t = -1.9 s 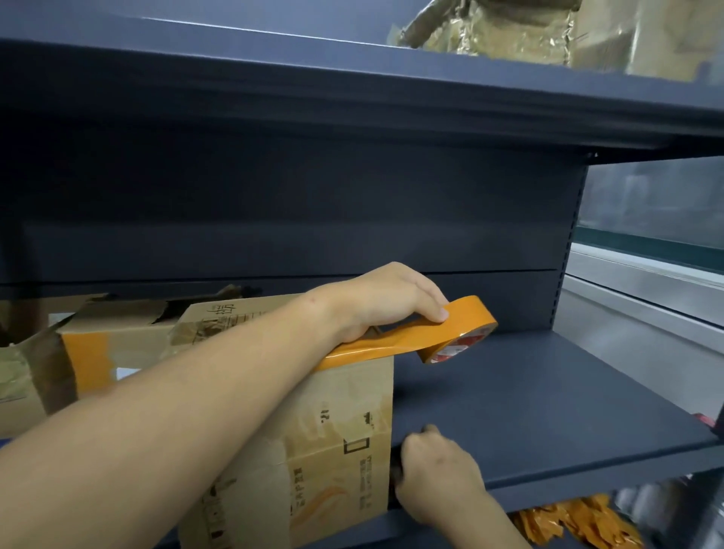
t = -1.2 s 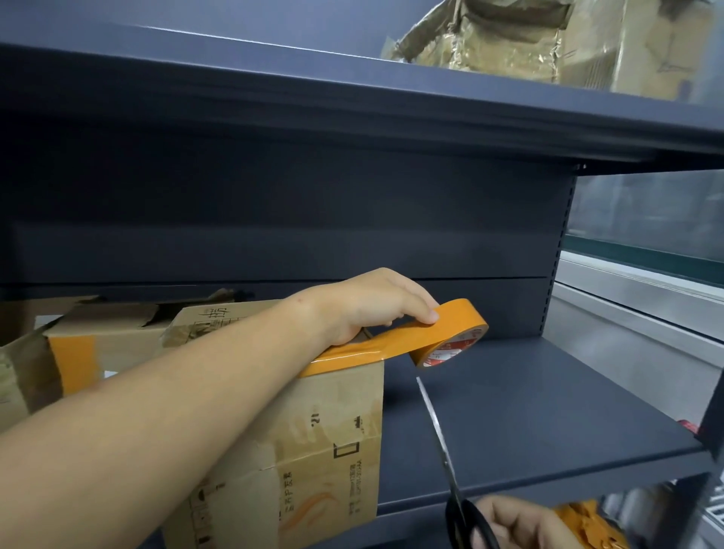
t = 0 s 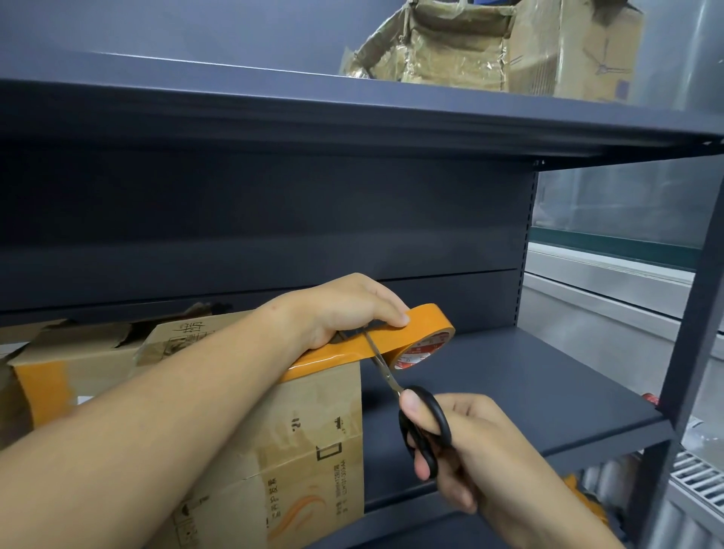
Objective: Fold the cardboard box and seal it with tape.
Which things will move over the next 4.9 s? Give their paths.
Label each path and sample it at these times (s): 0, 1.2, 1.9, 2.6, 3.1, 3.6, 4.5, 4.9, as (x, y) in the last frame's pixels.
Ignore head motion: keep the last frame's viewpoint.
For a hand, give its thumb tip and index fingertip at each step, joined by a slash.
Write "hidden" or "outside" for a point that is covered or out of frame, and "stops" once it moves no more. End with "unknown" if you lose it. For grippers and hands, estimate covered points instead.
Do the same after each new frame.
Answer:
orange tape roll: (420, 337) (421, 302) (390, 294) (381, 283) (290, 317) (197, 349) (164, 365) (152, 373)
black-handled scissors: (406, 403) (417, 456) (405, 467) stops
left hand: (408, 319)/(412, 316) (402, 285)/(413, 286) (393, 267)/(397, 276) (375, 276)/(346, 245) (233, 312)/(237, 276) (102, 349)/(115, 328) (78, 334)/(75, 331) (64, 360)/(13, 352)
right hand: (395, 400)/(418, 452) (417, 469)/(445, 469) (416, 337)/(429, 296) (367, 346)/(393, 319) (280, 387)/(309, 364) (166, 426)/(224, 400) (117, 408)/(200, 388) (109, 419)/(197, 391)

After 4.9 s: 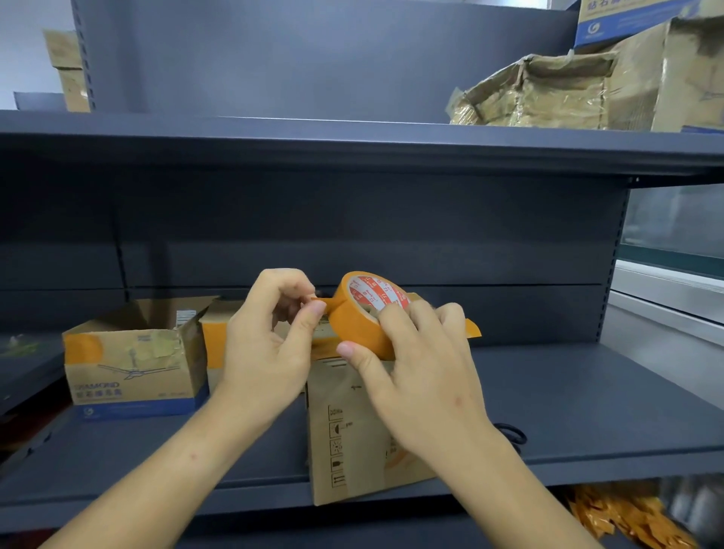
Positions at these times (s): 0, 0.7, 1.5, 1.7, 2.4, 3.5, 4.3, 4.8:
printed brown cardboard box: (364, 417) (364, 417) (364, 417) (364, 417) (364, 417) (385, 393) stops
orange tape roll: (371, 314) (242, 352) (228, 406) (253, 417) (272, 416) stops
left hand: (323, 301)/(320, 289) (232, 328)/(232, 333) (209, 391)/(202, 371) (228, 406)/(220, 395) (294, 334)/(299, 323) (327, 347)/(327, 326) (312, 343)/(301, 333) (314, 348)/(301, 335)
right hand: (344, 338)/(379, 334) (254, 373)/(295, 361) (384, 336)/(388, 320) (406, 332)/(405, 320) (379, 340)/(367, 330) (447, 335)/(441, 320) (455, 327)/(455, 308) (462, 326)/(444, 322)

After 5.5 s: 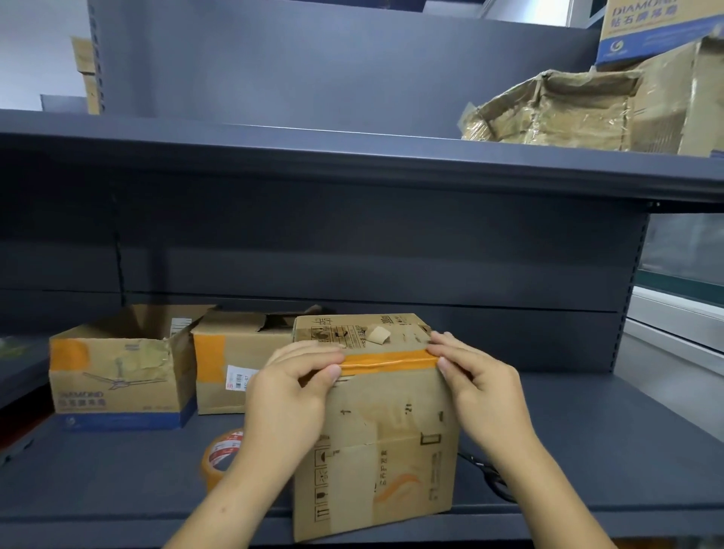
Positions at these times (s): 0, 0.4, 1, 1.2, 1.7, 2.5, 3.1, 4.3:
printed brown cardboard box: (376, 424) (374, 427) (375, 425) (375, 422) (375, 418) (381, 403) (374, 442) (379, 408)
left hand: (333, 365)/(349, 350) (316, 371)/(322, 353) (297, 376)/(301, 347) (292, 379)/(288, 359) (295, 375)/(297, 349) (291, 447)/(292, 385) (293, 440)/(295, 422) (299, 489)/(306, 458)
right hand: (440, 359)/(425, 341) (450, 363)/(442, 346) (458, 366)/(447, 351) (460, 370)/(448, 361) (457, 368)/(470, 346) (464, 433)/(463, 388) (457, 443)/(452, 399) (452, 495)/(453, 441)

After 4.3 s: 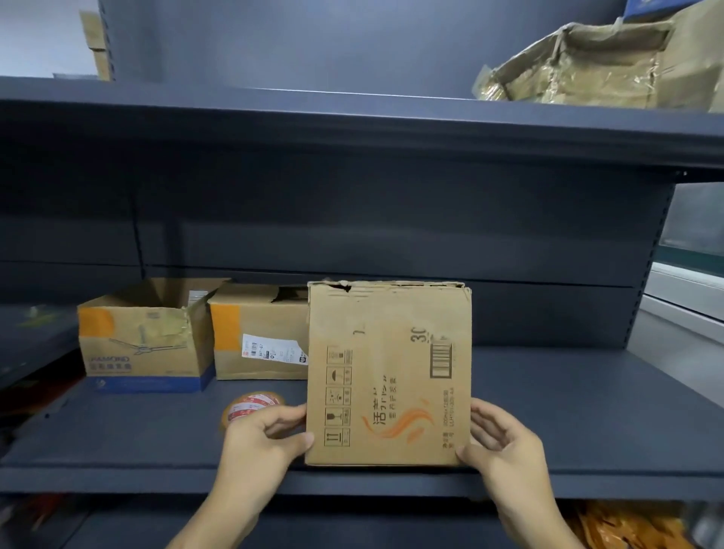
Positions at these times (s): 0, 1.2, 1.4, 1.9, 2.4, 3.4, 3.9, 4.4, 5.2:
left hand: (312, 445)/(317, 416) (309, 344)/(306, 302) (306, 345)/(308, 308) (313, 338)/(325, 319) (332, 332)/(340, 320) (347, 333)/(351, 315) (342, 336)/(343, 316) (273, 318)/(287, 298) (214, 426)/(237, 414)
right hand: (457, 454)/(460, 405) (461, 353)/(462, 309) (460, 349)/(456, 316) (455, 336)/(445, 318) (433, 334)/(430, 315) (455, 330)/(446, 306) (453, 333)/(452, 314) stops

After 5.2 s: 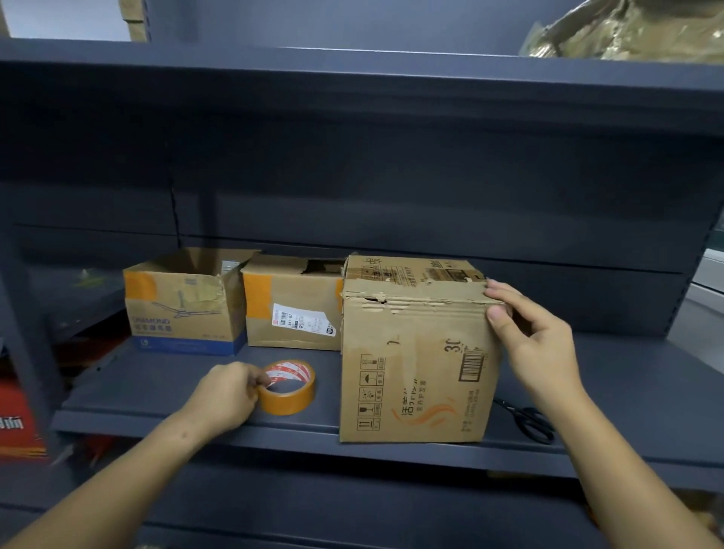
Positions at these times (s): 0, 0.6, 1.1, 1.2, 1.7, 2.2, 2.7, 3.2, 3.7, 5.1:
orange tape roll: (285, 386) (283, 357) (365, 356) (382, 338) (516, 368) (557, 349) (575, 317) (569, 297) (558, 299) (563, 309)
left hand: (247, 387)/(269, 377) (266, 311)/(282, 315) (355, 287)/(353, 297) (350, 277)/(352, 285) (338, 269)/(348, 275) (320, 292)/(320, 294) (340, 290)/(343, 300) (334, 295)/(345, 291) (334, 289)/(340, 290) (354, 297)/(360, 280)
right hand: (489, 310)/(486, 289) (477, 289)/(470, 268) (340, 385)/(351, 384) (369, 371)/(369, 373) (475, 334)/(508, 376) (518, 316)/(558, 347) (536, 300)/(572, 319) (524, 279)/(562, 291) (512, 279)/(551, 295) (524, 295)/(558, 306)

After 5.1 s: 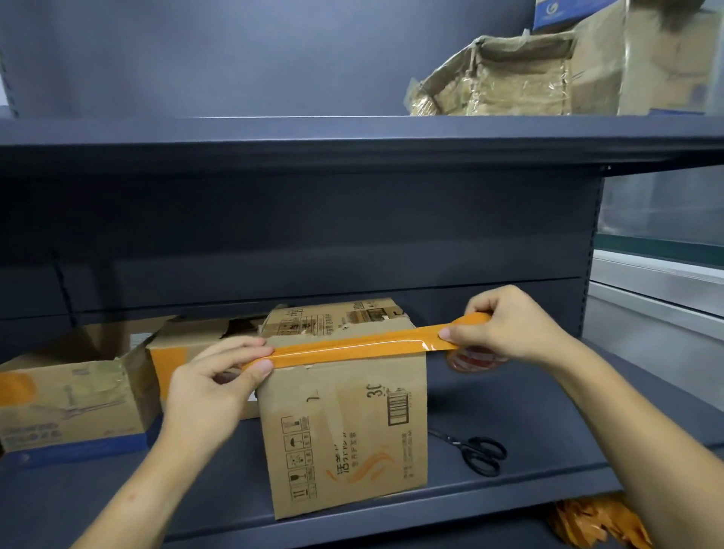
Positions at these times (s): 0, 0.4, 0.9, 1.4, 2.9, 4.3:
orange tape roll: (476, 343) (476, 348) (483, 335) (485, 323) (504, 320) (498, 328)
black-handled scissors: (471, 451) (471, 451) (471, 451) (471, 451) (471, 451) (490, 435)
left hand: (269, 365)/(271, 347) (340, 349)/(353, 327) (429, 305)/(441, 302) (469, 314)/(476, 317) (480, 307)/(488, 315) (482, 310)/(489, 317)
right hand: (441, 333)/(474, 337) (442, 318)/(465, 339) (478, 315)/(471, 327) (490, 312)/(482, 291) (498, 312)/(506, 304) (494, 474)/(489, 470)

